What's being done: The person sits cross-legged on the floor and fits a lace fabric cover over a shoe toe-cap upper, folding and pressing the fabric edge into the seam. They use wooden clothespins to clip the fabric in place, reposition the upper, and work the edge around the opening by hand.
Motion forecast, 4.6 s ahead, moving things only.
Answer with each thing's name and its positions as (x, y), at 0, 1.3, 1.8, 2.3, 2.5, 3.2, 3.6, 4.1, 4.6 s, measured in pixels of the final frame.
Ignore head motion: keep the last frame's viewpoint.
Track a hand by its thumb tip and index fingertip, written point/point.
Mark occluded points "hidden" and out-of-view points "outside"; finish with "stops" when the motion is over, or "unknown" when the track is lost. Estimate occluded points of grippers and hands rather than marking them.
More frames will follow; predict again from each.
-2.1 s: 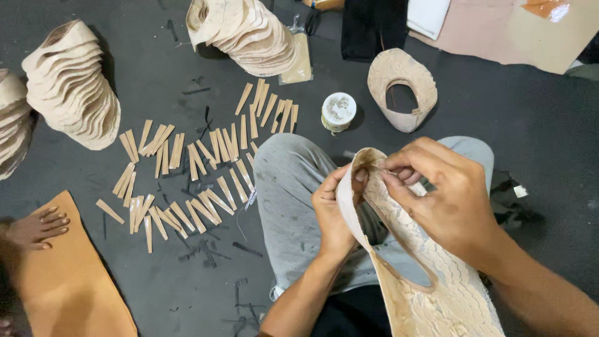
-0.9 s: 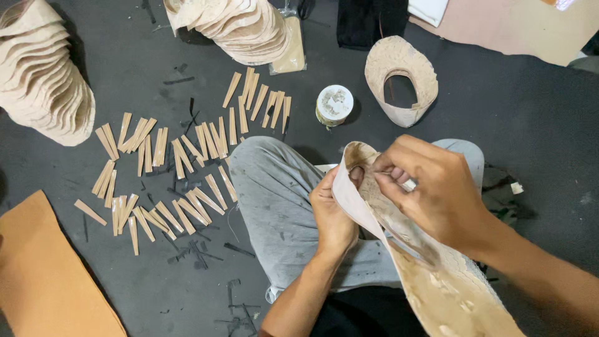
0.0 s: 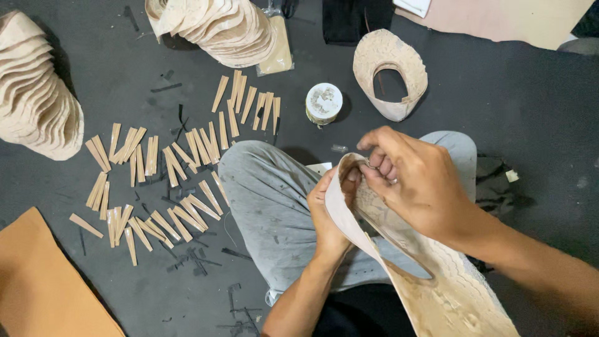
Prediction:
beige lace shoe upper: (419, 257) (407, 245) (405, 248) (399, 233) (393, 204) (389, 142) (388, 147) (393, 164) (397, 166)
left hand: (354, 176)/(356, 166) (353, 180)/(359, 176) (352, 184)/(361, 179) (358, 177)/(358, 161) (353, 171)/(347, 152) (373, 172)/(377, 168) (368, 173)/(376, 168) (371, 183)/(378, 174) (370, 173)/(377, 172)
right hand: (362, 172)/(364, 151) (369, 167)/(358, 131) (378, 161)/(361, 110) (383, 166)/(375, 101) (406, 162)/(406, 110) (409, 175)/(438, 109) (404, 177)/(429, 104) (402, 189)/(436, 111) (410, 191)/(438, 116)

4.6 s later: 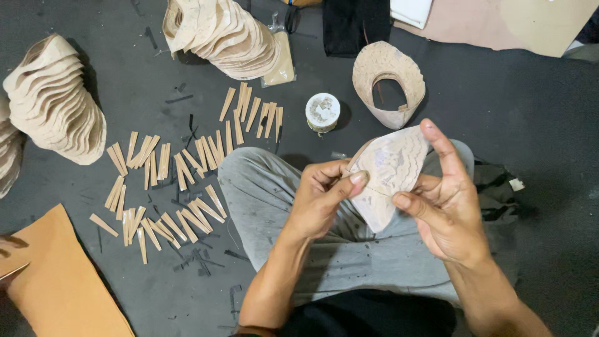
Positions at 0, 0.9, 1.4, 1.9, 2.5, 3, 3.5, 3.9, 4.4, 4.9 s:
beige lace shoe upper: (387, 171) (388, 125) (394, 97) (390, 112) (404, 153) (399, 219) (370, 246) (396, 223) (375, 252) (377, 239)
left hand: (361, 178)/(369, 177) (371, 73)/(365, 99) (373, 24)/(357, 65) (337, 77)/(328, 22) (337, 125)/(340, 120) (357, 166)/(361, 160) (348, 176)/(352, 177) (347, 182)/(351, 181) (349, 191)/(352, 192) (353, 188)/(355, 182)
right hand: (399, 196)/(428, 123) (427, 134)/(464, 67) (432, 115)/(477, 34) (433, 117)/(458, 47) (434, 121)/(415, 99) (374, 157)/(368, 102) (386, 161)/(382, 102) (371, 176)/(371, 111) (366, 182)/(364, 129) (378, 178)/(378, 136)

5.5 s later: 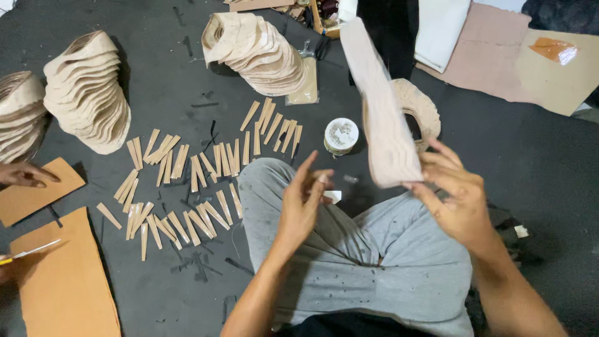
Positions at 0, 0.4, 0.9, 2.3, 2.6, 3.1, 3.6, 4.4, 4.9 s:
beige lace shoe upper: (386, 117) (448, 47) (408, 113) (407, 118) stops
beige lace shoe upper: (223, 37) (223, 37) (223, 37) hidden (307, 152) (343, 247) (247, 262) (258, 269) (310, 236)
tapered tan strip: (250, 115) (250, 115) (250, 115) (250, 115) (250, 115) (250, 115) (250, 115) (244, 116) (369, 145)
left hand: (322, 181)/(320, 161) (263, 181)/(263, 167) (268, 183)/(270, 168) unknown
right hand: (407, 188)/(409, 174) (409, 97)/(405, 88) (396, 168)/(392, 135) (387, 183)/(387, 165) (382, 176)/(403, 133) (327, 224)/(313, 178) (277, 125)/(268, 122) (245, 112)/(241, 111) (377, 137)/(363, 132)

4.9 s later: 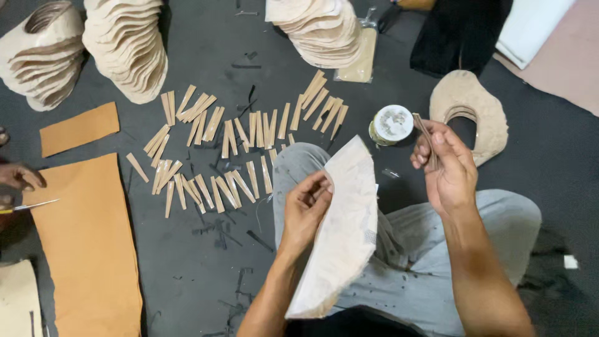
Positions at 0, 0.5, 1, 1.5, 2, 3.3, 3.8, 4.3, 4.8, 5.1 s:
beige lace shoe upper: (339, 225) (412, 192) (445, 238) (414, 199) (416, 202) (417, 203) (418, 203) (413, 204) (407, 206) (419, 206)
tapered tan strip: (426, 140) (589, 221) (472, 229) (473, 228) (472, 231) (467, 228) (469, 231) (467, 241) (485, 236) (484, 236)
left hand: (331, 187)/(330, 177) (340, 169)/(349, 157) (379, 202)/(383, 168) (388, 195)/(395, 182) (396, 214)/(396, 188) (398, 214)/(396, 188) (405, 224)/(399, 195) (392, 212)/(391, 192) (387, 211)/(383, 186) (397, 216)/(396, 193)
right hand: (434, 132)/(417, 123) (569, 235)/(576, 217) (476, 241)/(478, 225) (463, 227)/(468, 214) (452, 228)/(459, 218) (444, 220)/(452, 211) (441, 224)/(449, 214) (443, 235)/(452, 225) (470, 230)/(480, 215) (464, 230)/(474, 213)

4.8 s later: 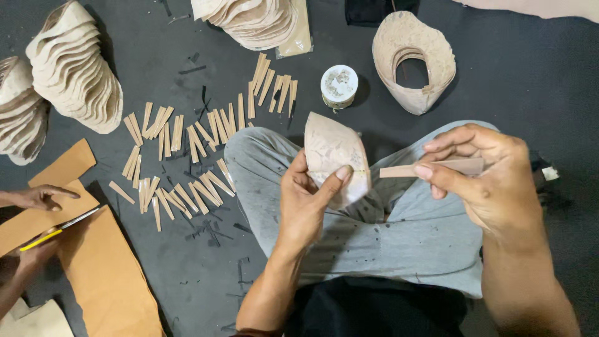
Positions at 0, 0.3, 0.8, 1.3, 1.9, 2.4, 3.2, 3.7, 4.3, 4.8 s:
beige lace shoe upper: (337, 159) (347, 156) (347, 156) (346, 155) (348, 156) (347, 156) (348, 160) (344, 148) (355, 159) (348, 158)
tapered tan strip: (431, 168) (431, 169) (428, 173) (426, 173) (424, 173) (428, 174) (429, 175) (426, 155) (427, 150) (428, 168)
left hand: (344, 172)/(337, 149) (354, 173)/(349, 152) (356, 173)/(351, 155) (359, 175)/(352, 154) (365, 179)/(355, 154) (373, 184)/(358, 156) (374, 185)/(363, 160) (369, 172)/(359, 150) (368, 181)/(364, 157) (374, 184)/(362, 159)
right hand: (426, 168)/(432, 151) (422, 169)/(427, 150) (416, 174)/(421, 153) (412, 173)/(418, 154) (412, 174)/(417, 153) (411, 174)/(416, 155) (409, 175)/(415, 155) (406, 169)/(426, 103) (405, 169)/(431, 108) (405, 172)/(438, 105)

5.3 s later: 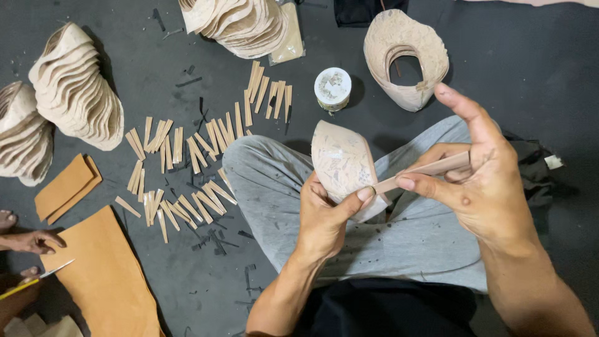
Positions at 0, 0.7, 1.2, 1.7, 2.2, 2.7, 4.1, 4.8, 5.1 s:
beige lace shoe upper: (346, 168) (351, 169) (345, 158) (337, 157) (344, 160) (349, 163) (455, 174) (466, 154) (438, 163)
tapered tan strip: (422, 172) (419, 168) (394, 159) (385, 154) (382, 181) (381, 181) hidden hidden hidden
left hand: (369, 191)/(359, 168) (368, 196)/(367, 169) (362, 186)/(357, 162) (367, 188)/(358, 168) (372, 187)/(365, 168) (367, 189)/(363, 166) (357, 170)/(362, 155) (356, 164)/(359, 150) (353, 161)/(357, 150)
right hand: (405, 177)/(438, 93) (399, 177)/(415, 99) (405, 148)/(423, 88) (387, 185)/(435, 108) (389, 184)/(421, 107) (403, 171)/(440, 96) (479, 156)/(427, 128) (382, 156)/(378, 132) (383, 148)/(380, 124)

